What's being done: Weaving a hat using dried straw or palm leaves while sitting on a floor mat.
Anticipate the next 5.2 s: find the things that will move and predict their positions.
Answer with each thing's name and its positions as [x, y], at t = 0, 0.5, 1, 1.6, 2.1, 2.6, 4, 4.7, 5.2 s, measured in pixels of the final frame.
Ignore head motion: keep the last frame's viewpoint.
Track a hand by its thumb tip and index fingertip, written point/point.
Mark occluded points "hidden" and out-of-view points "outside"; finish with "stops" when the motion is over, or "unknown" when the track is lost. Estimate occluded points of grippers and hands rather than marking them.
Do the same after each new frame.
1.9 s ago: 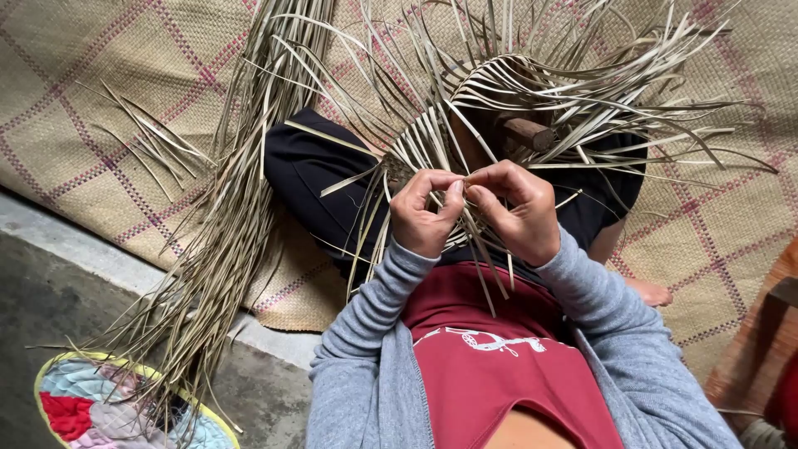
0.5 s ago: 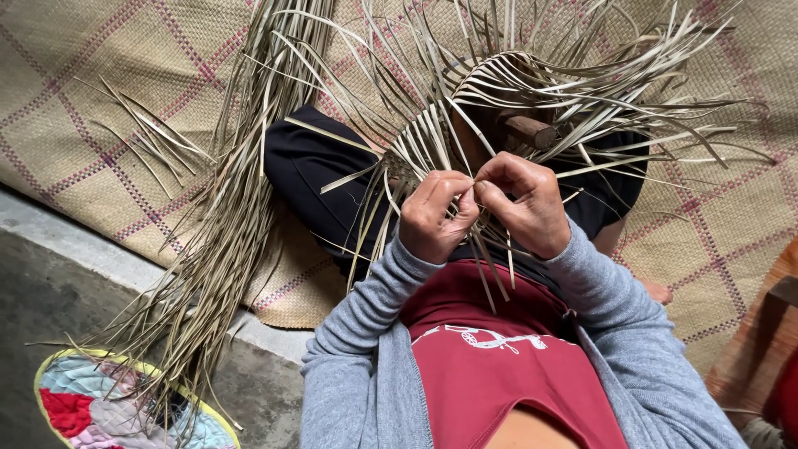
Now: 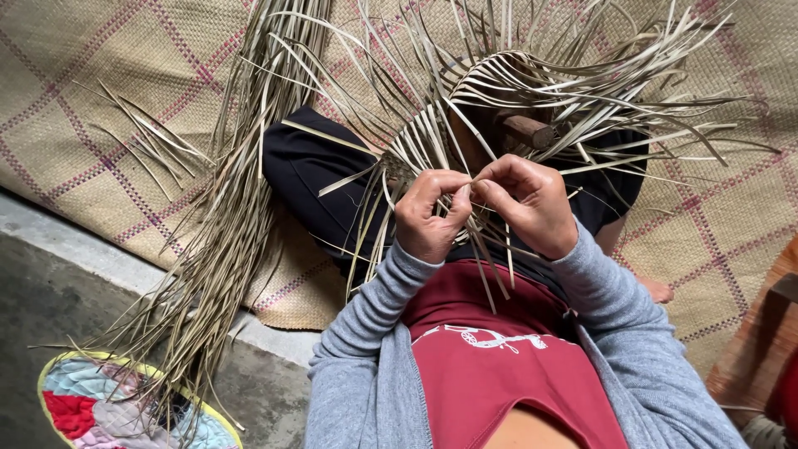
partly woven straw hat: [479, 122] [479, 122] [479, 122] [479, 122] [479, 122] [479, 122] [479, 122] [479, 122] [443, 123]
single long straw strip: [471, 182] [472, 181] [472, 182] [472, 176] [486, 155] [475, 160] [460, 71] [304, 183] [361, 164]
left hand: [465, 185]/[469, 182] [466, 184]/[470, 184] [467, 187]/[469, 183] [456, 172]/[460, 176] [394, 153]/[404, 154] [415, 175]/[414, 174] [223, 148]/[237, 155] [234, 257]/[241, 258] [261, 189]/[253, 179]
right hand: [481, 186]/[479, 187] [478, 181]/[473, 183] [480, 182]/[477, 185] [480, 176]/[476, 177] [566, 113]/[564, 122] [711, 121]/[705, 125] unknown

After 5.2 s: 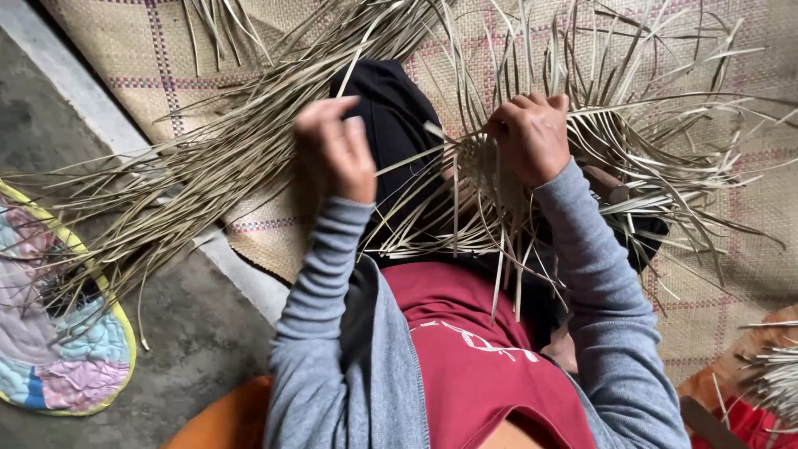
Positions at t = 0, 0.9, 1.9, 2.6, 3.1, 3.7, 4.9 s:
partly woven straw hat: [524, 156] [529, 151] [543, 159] stops
single long straw strip: [430, 152] [473, 131] [512, 129] [501, 130] hidden hidden hidden
left hand: [355, 119]/[353, 106] [453, 145]/[455, 139] [447, 155]/[447, 154] [449, 157]/[450, 156] [451, 155]/[455, 153] [450, 146]/[456, 148] [462, 139]/[459, 144]

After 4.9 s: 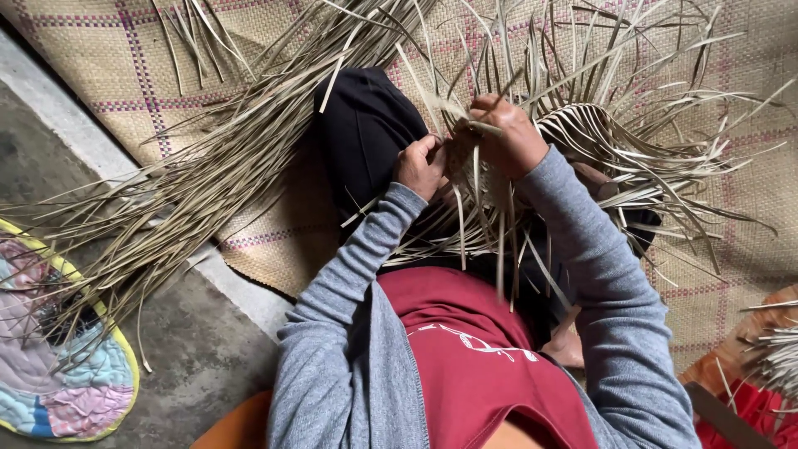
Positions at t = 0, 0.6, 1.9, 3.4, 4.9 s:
left hand: [449, 145]/[445, 151] [449, 146]/[449, 150] [449, 146]/[456, 142] [458, 150]/[465, 145] [471, 142]/[456, 149]
right hand: [466, 125]/[473, 130] [456, 133]/[465, 133] [470, 113]/[471, 120] [467, 126]/[471, 118] [479, 153]/[478, 155]

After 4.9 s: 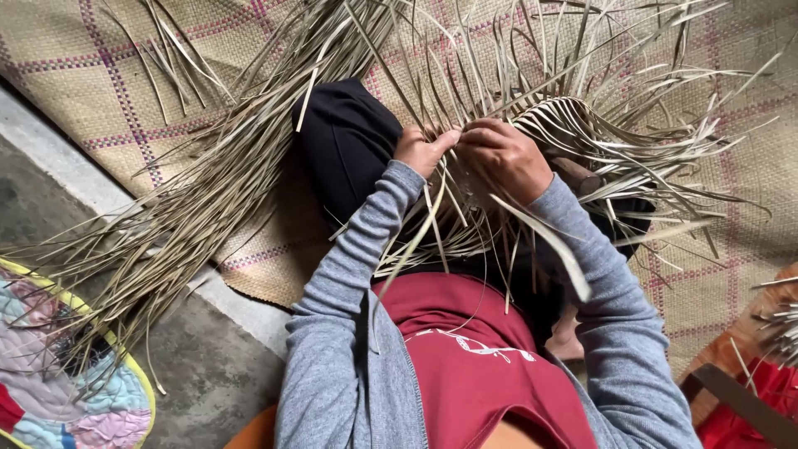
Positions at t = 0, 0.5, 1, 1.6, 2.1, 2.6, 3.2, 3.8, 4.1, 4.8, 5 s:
left hand: [458, 137]/[443, 144] [450, 135]/[448, 143] [465, 136]/[451, 142] [451, 140]/[436, 153] [463, 128]/[432, 147] [458, 144]/[448, 142] [459, 145]/[452, 138] [458, 139]/[443, 150] [464, 142]/[447, 149] [468, 146]/[453, 149] [474, 141]/[458, 142]
right hand: [464, 150]/[464, 152] [464, 117]/[463, 101] [479, 156]/[481, 161] [468, 127]/[470, 108] [420, 238]/[428, 229] [478, 139]/[477, 134] [473, 148]/[469, 145] [465, 142]/[474, 125] [472, 119]/[489, 125] [476, 169]/[490, 181] [476, 170]/[481, 174]

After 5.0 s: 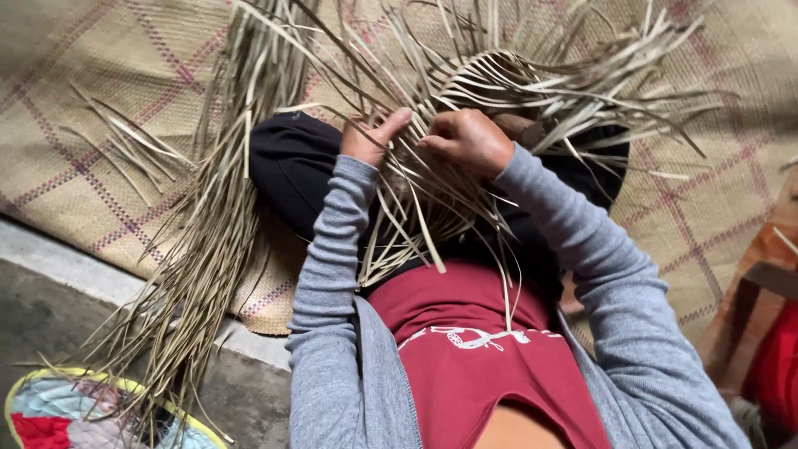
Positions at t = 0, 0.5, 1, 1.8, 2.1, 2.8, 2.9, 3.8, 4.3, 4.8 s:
partly woven straw hat: [459, 112] [466, 118] [460, 131] [443, 128] [445, 128] [431, 125] [424, 124] [455, 126] stops
left hand: [412, 115]/[401, 120] [413, 110]/[398, 115] [407, 118]/[394, 121] [393, 117]/[380, 139] [365, 113]/[371, 132] [267, 259]/[270, 258] [262, 228]/[259, 225] [409, 117]/[393, 130] [409, 111]/[378, 123] [360, 172]/[362, 158]
right hand: [423, 143]/[432, 145] [461, 181]/[464, 186] [591, 296]/[593, 298] [377, 201]/[375, 126] [426, 197]/[417, 143] [425, 118]/[414, 110] [418, 122]/[414, 118] [445, 103]/[448, 94] outside [386, 126]/[378, 130]

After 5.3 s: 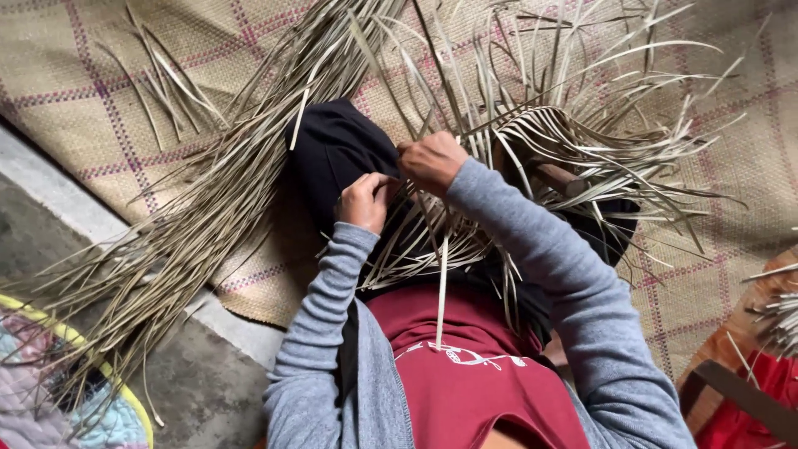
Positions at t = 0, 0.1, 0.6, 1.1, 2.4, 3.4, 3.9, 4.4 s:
left hand: [386, 187]/[392, 183] [383, 189]/[389, 185] [375, 200]/[376, 198] [342, 226]/[343, 226] [462, 140]/[451, 139] [449, 140]/[437, 138] [445, 126]/[429, 143] [419, 157]/[417, 149]
right hand: [414, 157]/[421, 166] [413, 158]/[421, 165] [412, 160]/[421, 166] [412, 158]/[421, 165] [492, 126]/[499, 129] [521, 176]/[519, 164] [449, 180]/[476, 165] [464, 180]/[487, 169]

